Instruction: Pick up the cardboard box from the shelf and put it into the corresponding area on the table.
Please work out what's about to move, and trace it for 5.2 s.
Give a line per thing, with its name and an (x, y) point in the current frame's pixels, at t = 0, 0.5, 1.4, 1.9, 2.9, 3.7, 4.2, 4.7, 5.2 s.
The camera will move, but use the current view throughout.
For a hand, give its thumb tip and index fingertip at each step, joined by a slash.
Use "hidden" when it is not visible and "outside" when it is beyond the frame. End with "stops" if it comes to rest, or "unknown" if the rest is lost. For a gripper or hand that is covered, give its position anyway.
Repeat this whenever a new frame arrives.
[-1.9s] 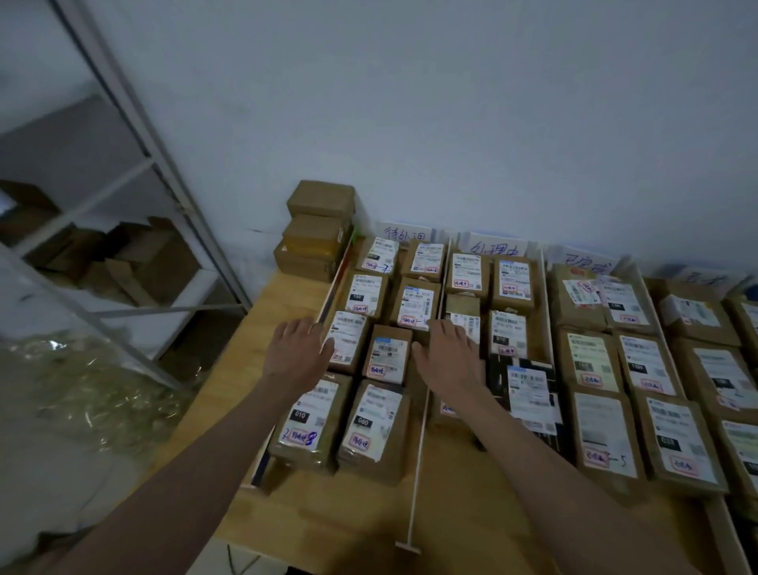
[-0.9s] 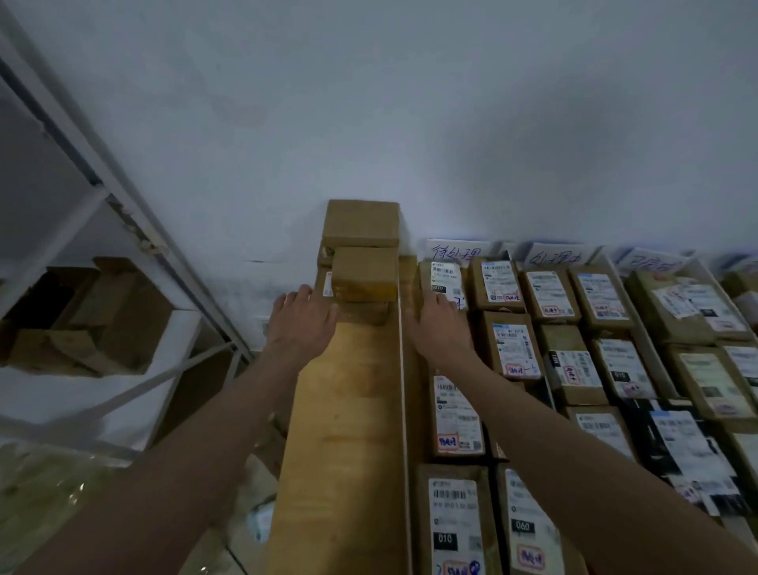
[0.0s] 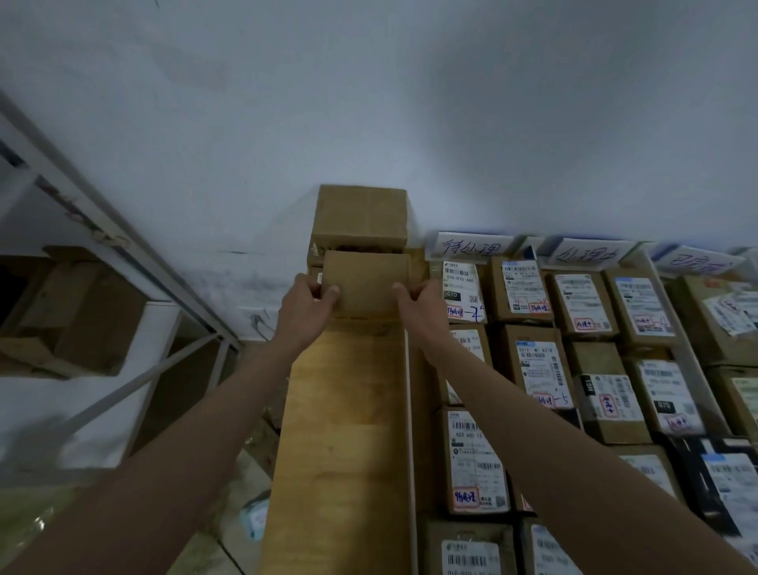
small cardboard box with yellow tape and red-scribbled label: (366, 283) (379, 381) (457, 493) (601, 534) outside outside outside stops
left hand: (337, 287)/(322, 289) (340, 349)/(330, 356) (414, 471)/(410, 429) (493, 566)/(473, 522) outside outside outside (423, 548)/(386, 491) (326, 399)/(304, 366)
right hand: (398, 284)/(410, 289) (453, 392)/(440, 391) (515, 559)/(508, 550) outside outside outside outside/(748, 548) (559, 515)/(558, 460) (441, 394)/(455, 363)

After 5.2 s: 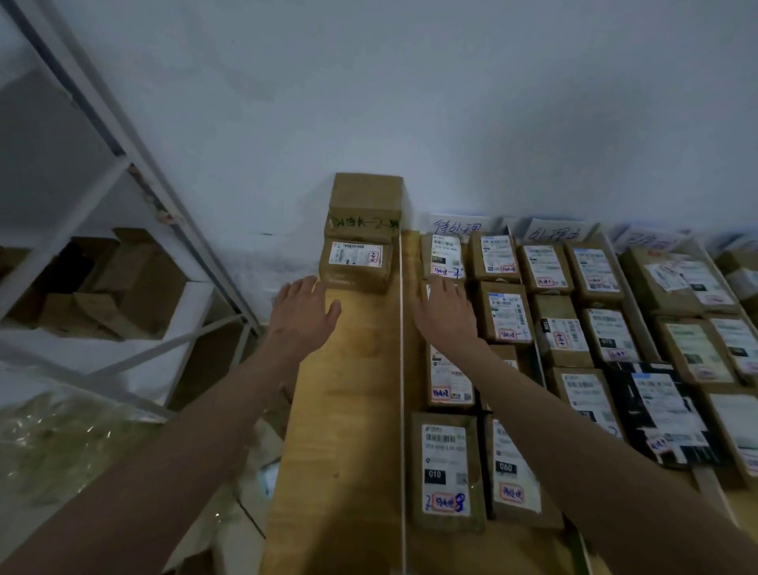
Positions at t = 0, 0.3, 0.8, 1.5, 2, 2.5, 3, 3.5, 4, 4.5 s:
larger cardboard box with green handwriting: (366, 202) (366, 202) (367, 198) (371, 214) (402, 272) (424, 286) (413, 316) (524, 340) (724, 443) outside
left hand: (338, 298)/(322, 282) (330, 246)/(318, 234) (340, 192)/(325, 189) (356, 198)/(336, 204) (378, 240)/(362, 257) (402, 262)/(385, 248) (404, 262)/(398, 246) (475, 310)/(459, 291) (653, 420)/(617, 385) outside
right hand: (417, 296)/(429, 280) (403, 245)/(415, 234) (390, 195)/(405, 195) (408, 193)/(404, 221) (452, 249)/(444, 267) (452, 311)/(470, 292) (447, 331)/(441, 335) (553, 355)/(554, 371) outside outside

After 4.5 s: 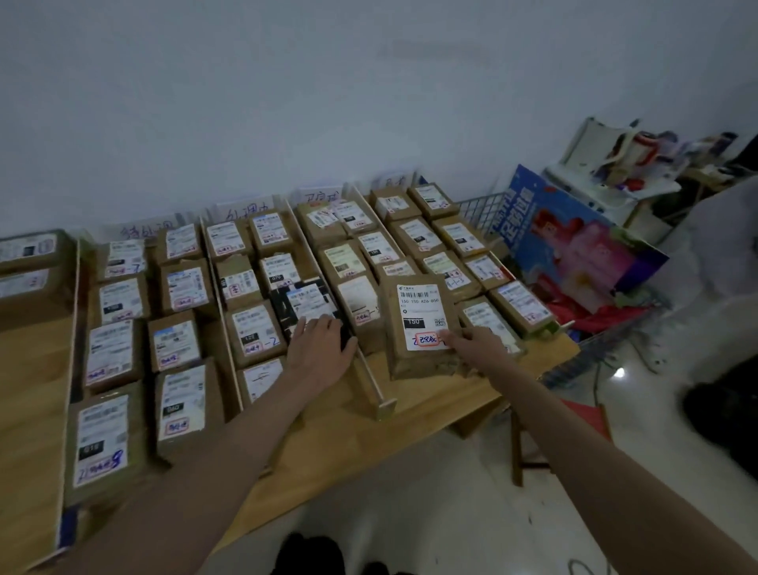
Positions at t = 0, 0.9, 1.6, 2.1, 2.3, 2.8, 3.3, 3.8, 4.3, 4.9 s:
larger cardboard box with green handwriting: (419, 324) (438, 327) stops
left hand: (354, 336)/(339, 324) (392, 300)/(378, 294) (383, 314)/(365, 315) (312, 350)/(281, 339) (243, 378)/(208, 369) outside outside outside outside outside
right hand: (440, 330)/(446, 343) (456, 330)/(463, 338) (452, 317)/(458, 314) (370, 297)/(361, 277) (310, 316)/(299, 294) (99, 333)/(106, 305) (3, 323)/(19, 296) outside/(4, 275) (6, 282)/(23, 270) (27, 293)/(37, 289)

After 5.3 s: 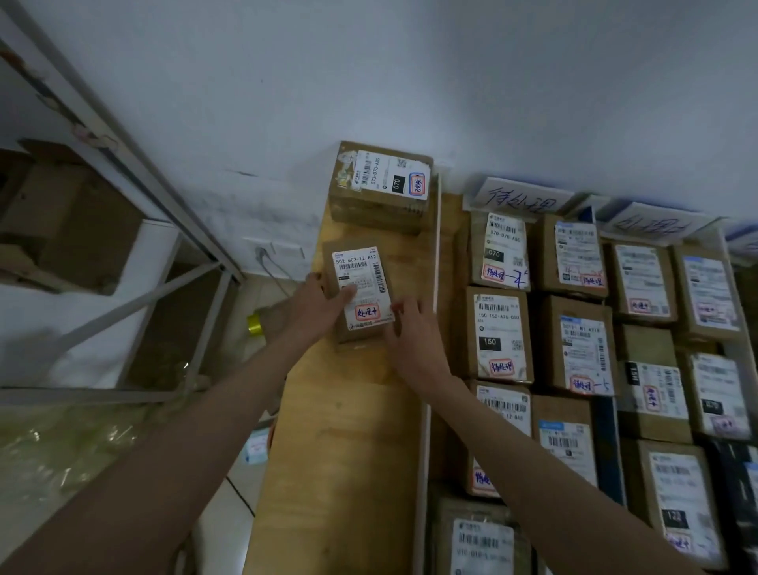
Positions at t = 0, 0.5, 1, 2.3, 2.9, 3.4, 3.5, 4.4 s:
small cardboard box with white barcode label: (360, 290) (355, 305) (368, 318) outside outside outside outside outside
left hand: (354, 282)/(326, 276) (349, 300)/(344, 303) (363, 320)/(351, 321) outside outside outside outside outside
right hand: (388, 321)/(390, 304) (405, 333)/(404, 309) (480, 347)/(484, 318) outside outside outside outside outside

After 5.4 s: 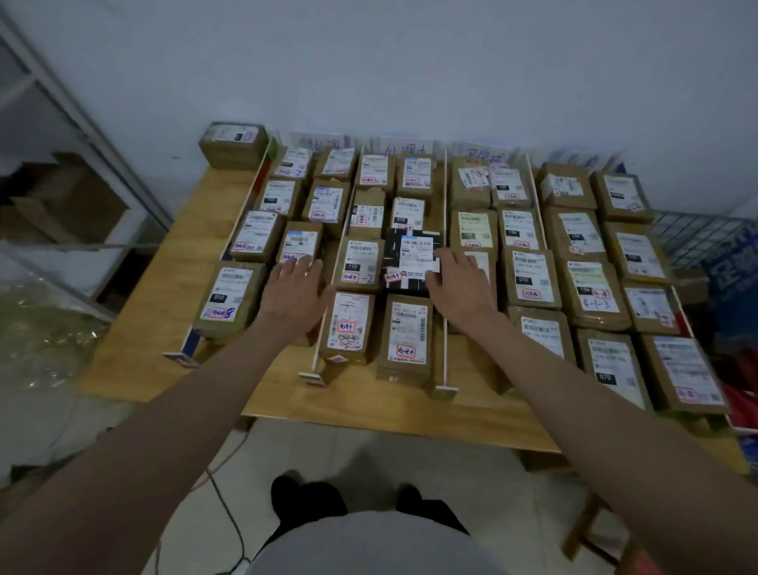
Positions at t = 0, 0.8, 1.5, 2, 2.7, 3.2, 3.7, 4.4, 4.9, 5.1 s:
worn cardboard box with 070 label: (235, 143) (235, 143) (235, 143) (235, 143) (220, 149) (215, 169) (197, 138) (225, 194) (299, 250) (350, 262)
left hand: (330, 282)/(317, 260) (128, 258)/(122, 235) (113, 183)/(109, 170) (180, 140)/(177, 134) (204, 144)/(194, 134) (195, 157)/(203, 167) (151, 122)/(155, 132) (134, 178)/(138, 167) (197, 225)/(206, 210) (244, 239)/(252, 223)
right hand: (430, 271)/(437, 253) (229, 254)/(247, 232) (192, 181)/(208, 172) (231, 144)/(240, 142) (210, 160)/(212, 158) (200, 155)/(219, 179) (195, 130)/(199, 147) (214, 181)/(244, 204) (301, 254)/(314, 277) (356, 265)/(367, 294)

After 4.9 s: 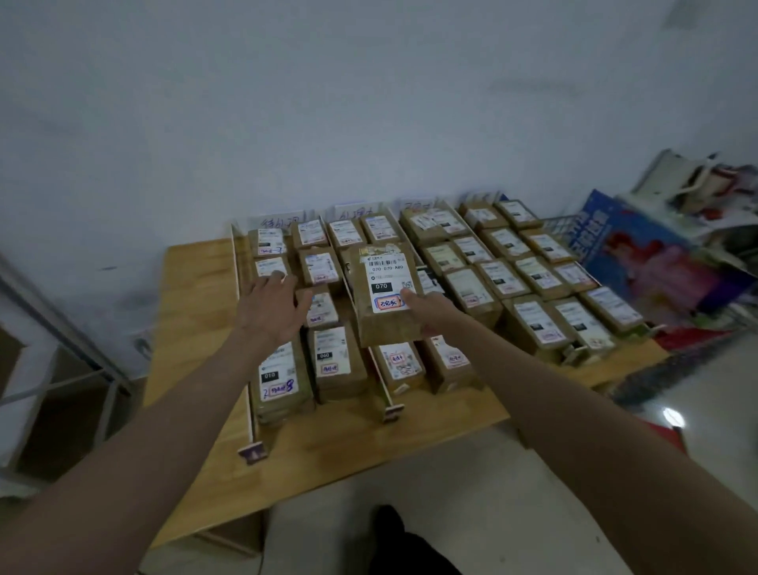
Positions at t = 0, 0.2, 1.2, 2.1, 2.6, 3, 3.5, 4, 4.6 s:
worn cardboard box with 070 label: (386, 292) (432, 287) (541, 339) (520, 324) (514, 319) (505, 324) (509, 329) (503, 326) (501, 331)
left hand: (308, 291)/(293, 282) (356, 290)/(340, 281) (496, 332)/(470, 327) (481, 332)/(457, 327) (476, 335)/(453, 329) (479, 333)/(458, 327) (499, 336)/(479, 322) (519, 344)/(487, 318) (507, 325)/(483, 284)
right hand: (402, 290)/(406, 309) (449, 284)/(452, 307) (561, 329)/(556, 344) (533, 318)/(532, 334) (528, 317)/(525, 331) (515, 327)/(524, 339) (534, 331)/(540, 323) (542, 343)/(542, 328) (541, 346)/(534, 325)

